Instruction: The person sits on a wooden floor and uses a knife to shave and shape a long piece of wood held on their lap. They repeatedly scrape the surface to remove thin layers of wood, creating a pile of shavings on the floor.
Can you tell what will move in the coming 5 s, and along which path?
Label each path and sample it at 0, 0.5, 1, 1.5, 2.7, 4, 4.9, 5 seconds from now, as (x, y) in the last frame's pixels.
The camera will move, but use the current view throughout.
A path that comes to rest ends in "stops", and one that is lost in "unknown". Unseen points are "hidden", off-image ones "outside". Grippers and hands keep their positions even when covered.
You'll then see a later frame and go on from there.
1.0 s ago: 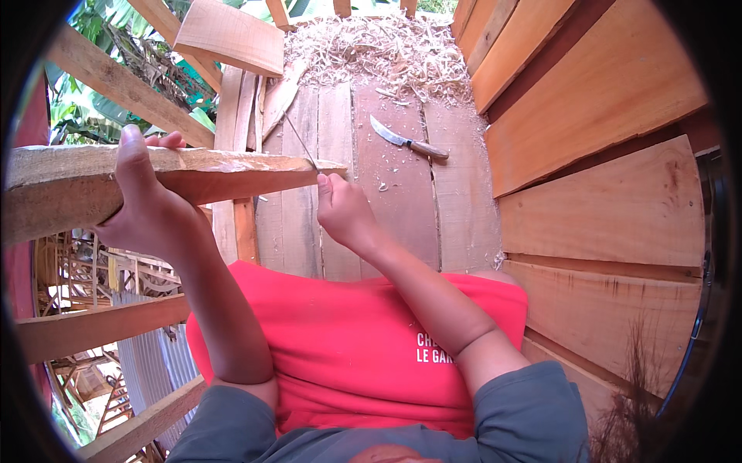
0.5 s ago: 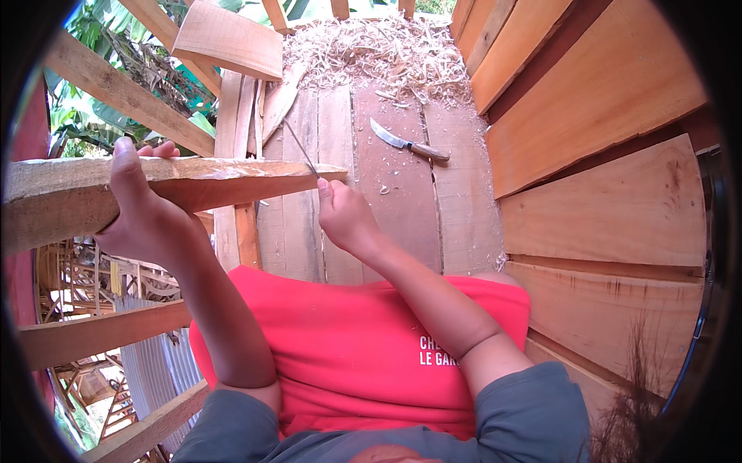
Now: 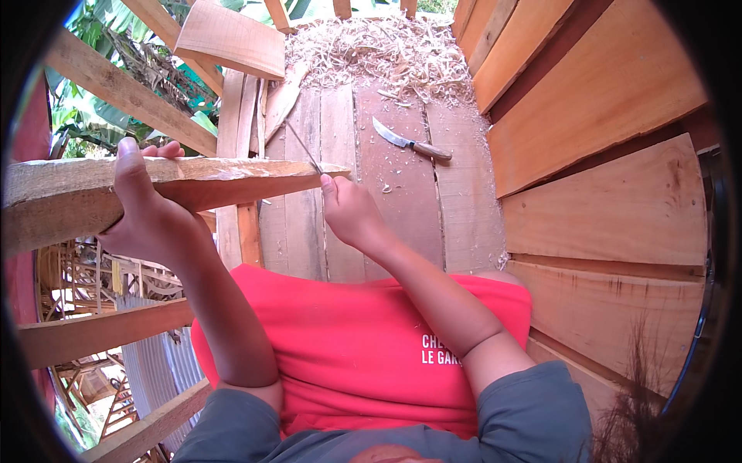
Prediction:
long-bladed carving knife: (311, 157) (317, 156) (318, 156) (319, 158) (328, 156) (302, 160) (326, 155) (304, 158)

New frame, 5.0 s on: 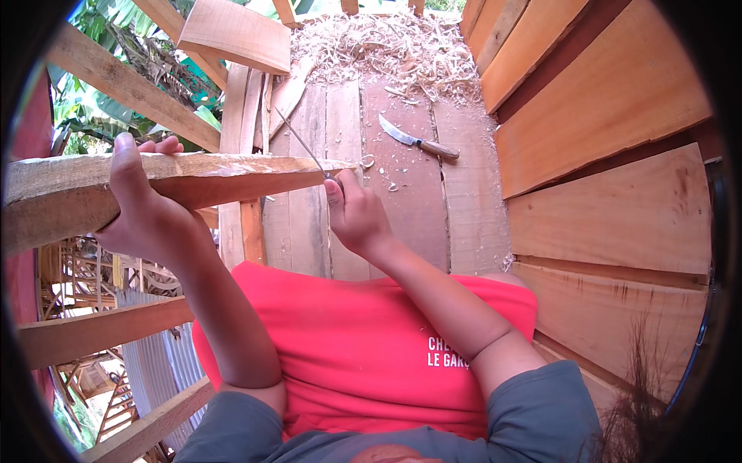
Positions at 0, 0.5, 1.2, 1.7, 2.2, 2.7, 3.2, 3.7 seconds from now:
long-bladed carving knife: (311, 154) (309, 159) (305, 160) (307, 156) (325, 151) (335, 152) (327, 151) (321, 151)

